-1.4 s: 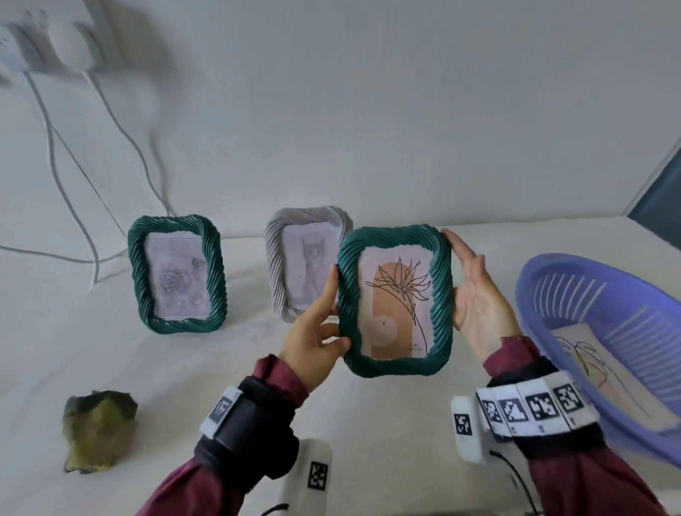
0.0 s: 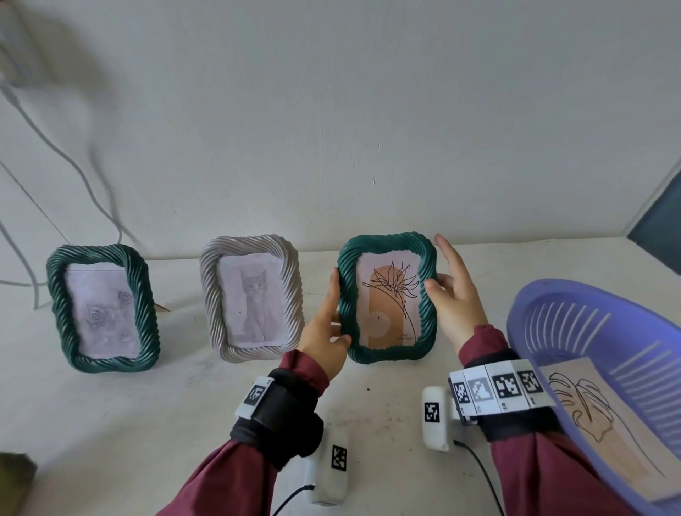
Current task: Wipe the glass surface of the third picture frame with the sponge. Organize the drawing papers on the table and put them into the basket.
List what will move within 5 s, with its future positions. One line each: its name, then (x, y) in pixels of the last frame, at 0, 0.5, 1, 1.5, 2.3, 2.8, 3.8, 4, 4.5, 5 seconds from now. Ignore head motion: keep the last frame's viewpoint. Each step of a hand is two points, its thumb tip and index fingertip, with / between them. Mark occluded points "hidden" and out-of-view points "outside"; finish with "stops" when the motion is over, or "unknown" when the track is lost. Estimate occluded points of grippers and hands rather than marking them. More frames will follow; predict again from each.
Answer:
purple plastic basket: (612, 378) (612, 378) (612, 378) (612, 378) (678, 420) outside outside outside outside outside
stack of papers with cat drawing: hidden hidden hidden (518, 435) (518, 435) (522, 438) (474, 420) (457, 410) (447, 413) (412, 414)
left hand: (346, 330)/(338, 268) (343, 338)/(335, 274) (336, 360)/(330, 309) (419, 500)/(450, 503) (516, 435)/(474, 347) (516, 435)/(487, 350) (462, 406)/(466, 354) (443, 397)/(434, 336) (416, 428)/(390, 358) (382, 417)/(393, 384)
right hand: (426, 281)/(434, 234) (425, 287)/(431, 237) (447, 314)/(439, 287) (592, 484)/(577, 439) (622, 485)/(672, 434) (658, 479)/outside (613, 490)/(594, 442) (583, 488)/(565, 446) (490, 454)/(544, 403) (457, 445)/(488, 397)

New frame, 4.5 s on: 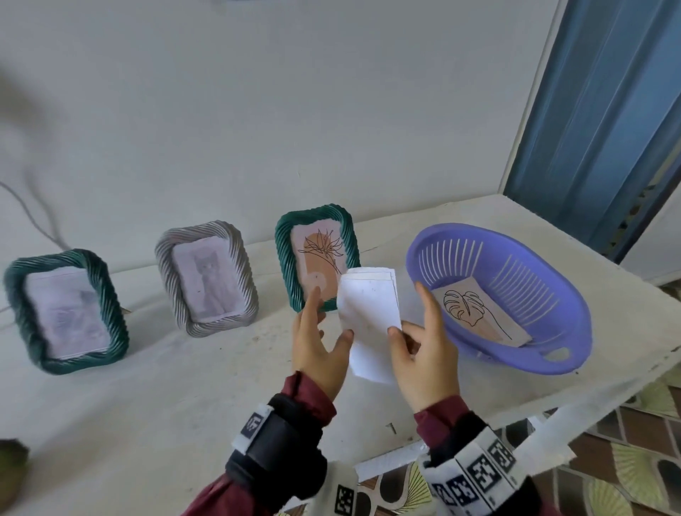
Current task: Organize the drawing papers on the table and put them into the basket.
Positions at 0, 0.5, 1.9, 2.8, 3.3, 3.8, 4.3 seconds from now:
stack of papers with cat drawing: (370, 323) (347, 332) (361, 342) (469, 266) (482, 300) (473, 311) (471, 316)
left hand: (345, 332)/(320, 288) (322, 332)/(324, 305) (324, 357)/(329, 295) (418, 308)/(411, 254) (439, 314)/(427, 278) stops
right hand: (393, 330)/(414, 283) (372, 331)/(384, 292) (391, 332)/(383, 317) (490, 231)/(469, 202) (484, 260)/(461, 256) (464, 267)/(460, 261) (460, 285)/(448, 270)

